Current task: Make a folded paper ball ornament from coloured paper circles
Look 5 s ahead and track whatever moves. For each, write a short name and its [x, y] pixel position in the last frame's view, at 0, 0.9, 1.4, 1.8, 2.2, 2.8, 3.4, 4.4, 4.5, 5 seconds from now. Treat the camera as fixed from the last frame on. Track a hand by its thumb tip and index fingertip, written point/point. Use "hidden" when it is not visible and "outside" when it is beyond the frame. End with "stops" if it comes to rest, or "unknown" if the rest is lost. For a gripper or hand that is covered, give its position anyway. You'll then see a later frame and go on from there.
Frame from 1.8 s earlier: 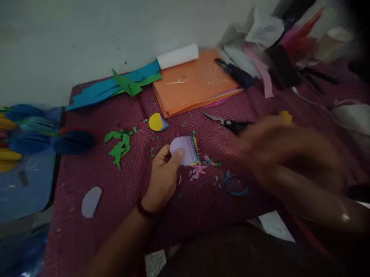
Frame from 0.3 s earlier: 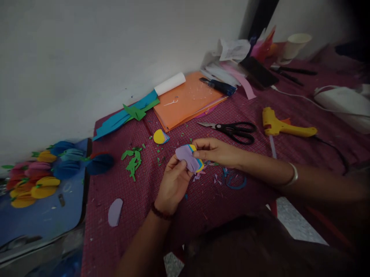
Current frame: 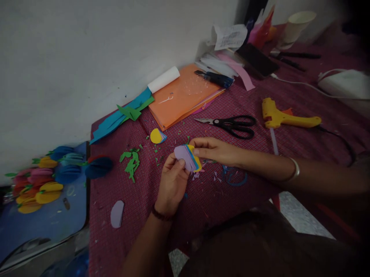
stack of coloured paper circles, lilac on top: [187, 158] [185, 154] [193, 149] [196, 149] [188, 144] [160, 140] [171, 153] [177, 156] stops
left hand: [185, 160]/[181, 152] [184, 158]/[181, 155] [185, 129]/[195, 134] [186, 131]/[196, 137] [172, 129]/[190, 127] [156, 129]/[162, 127] [170, 149]/[168, 142] [172, 162]/[176, 159] [171, 161]/[175, 160] [182, 165]/[175, 162]
right hand: [190, 152]/[191, 155] [190, 160]/[189, 156] [194, 153]/[192, 153] [191, 151]/[193, 153] [192, 151]/[194, 155] [200, 140]/[196, 143] [193, 171]/[182, 170] [187, 158]/[189, 159] [186, 159]/[188, 160] [189, 157]/[180, 158]

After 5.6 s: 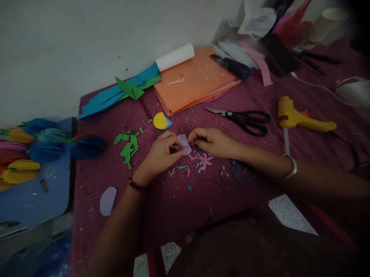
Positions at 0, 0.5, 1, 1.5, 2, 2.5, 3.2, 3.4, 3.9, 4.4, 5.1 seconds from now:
stack of coloured paper circles, lilac on top: [183, 145] [185, 144] [183, 144] [184, 143] [186, 151] [185, 144] [189, 147] [188, 149] [189, 144] [191, 141] [190, 142]
left hand: [186, 152]/[182, 150] [183, 148]/[181, 152] [182, 148]/[180, 137] [183, 141]/[181, 140] [185, 151]/[182, 153] [191, 149]/[185, 146] [183, 137]/[186, 139] [183, 136]/[187, 141] [195, 143]/[191, 141] [192, 142]/[193, 141] [193, 151]/[192, 137]
right hand: [198, 143]/[190, 144] [191, 147]/[185, 145] [196, 150]/[189, 153] [195, 151]/[189, 154] [198, 145]/[192, 148] [194, 145]/[193, 145] [194, 149]/[199, 151] [194, 151]/[198, 154] [195, 146]/[192, 140] [196, 139]/[196, 137] [195, 146]/[198, 143]

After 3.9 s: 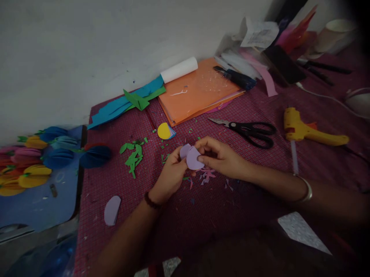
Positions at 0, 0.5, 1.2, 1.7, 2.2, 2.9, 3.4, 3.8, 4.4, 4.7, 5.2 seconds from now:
stack of coloured paper circles, lilac on top: [192, 157] [193, 154] [193, 154] [195, 154] [197, 159] [198, 155] [203, 152] [200, 155] [197, 153] [196, 151] [194, 150]
left hand: [198, 156]/[194, 153] [195, 155]/[196, 153] [196, 164]/[194, 149] [194, 154]/[194, 154] [196, 157]/[194, 159] [197, 158]/[194, 151] [202, 164]/[198, 163] [200, 158]/[193, 156] [197, 158]/[197, 160] [192, 157]/[191, 149] [191, 153]/[193, 151]
right hand: [198, 159]/[195, 153] [199, 152]/[199, 150] [197, 161]/[201, 156] [199, 155]/[205, 155] [200, 163]/[205, 158] [201, 160]/[207, 157] [201, 153]/[202, 150] [202, 160]/[205, 156] [201, 155]/[204, 155] [202, 152]/[200, 152] [199, 152]/[197, 152]

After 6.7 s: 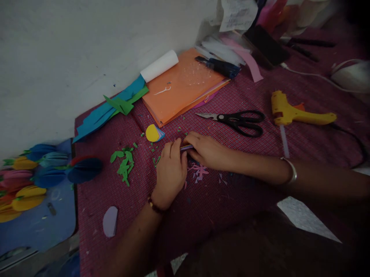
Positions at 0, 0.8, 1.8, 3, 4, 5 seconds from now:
stack of coloured paper circles, lilac on top: [186, 148] [188, 148] [195, 159] [191, 148] [193, 160] [191, 150]
left hand: [184, 153]/[182, 140] [182, 150]/[180, 146] [187, 162]/[191, 169] [194, 158]/[196, 152] [187, 164]/[189, 161] [191, 155]/[190, 155]
right hand: [189, 150]/[184, 148] [187, 153]/[194, 150] [194, 159]/[195, 155] [197, 149]/[199, 149] [197, 166]/[192, 160] [192, 156]/[198, 153]

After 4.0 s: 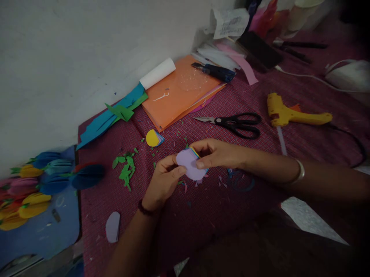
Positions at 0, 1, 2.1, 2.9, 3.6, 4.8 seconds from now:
stack of coloured paper circles, lilac on top: [191, 164] [189, 154] [192, 159] [188, 156] [187, 155] [191, 160]
left hand: [186, 168]/[188, 165] [189, 159]/[188, 159] [192, 163]/[194, 160] [188, 165]/[188, 155] [188, 158]/[185, 156] [189, 161]/[190, 156]
right hand: [195, 170]/[191, 164] [190, 160]/[196, 157] [194, 129]/[199, 137] [191, 159]/[194, 157] [191, 157]/[198, 156] [190, 154]/[196, 155]

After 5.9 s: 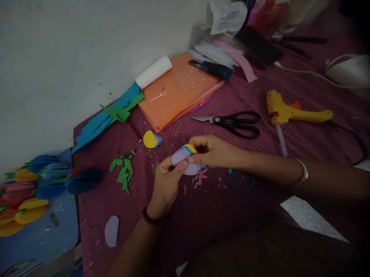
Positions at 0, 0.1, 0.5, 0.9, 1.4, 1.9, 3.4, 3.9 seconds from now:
stack of coloured paper circles, lilac on top: [186, 158] [185, 158] [182, 162] [184, 162] [186, 161] [212, 182] [204, 181] [206, 180]
single yellow paper circle: hidden hidden hidden hidden [183, 150] [192, 143] [199, 147] [199, 147]
yellow hot glue gun: [290, 113] [290, 113] [290, 113] [290, 113] [290, 113] [290, 113] [241, 123] [234, 132]
left hand: [188, 161]/[188, 155] [187, 161]/[187, 155] [179, 164]/[179, 159] [182, 165]/[179, 158] [185, 164]/[185, 164] [205, 183]/[213, 182] [197, 182]/[203, 184] [198, 179]/[203, 183]
right hand: [187, 162]/[191, 157] [186, 165]/[187, 158] [195, 152]/[190, 159] [190, 155]/[189, 159] [186, 154]/[192, 154] [194, 138]/[192, 133] [233, 136]/[234, 132] [224, 142]/[234, 137]

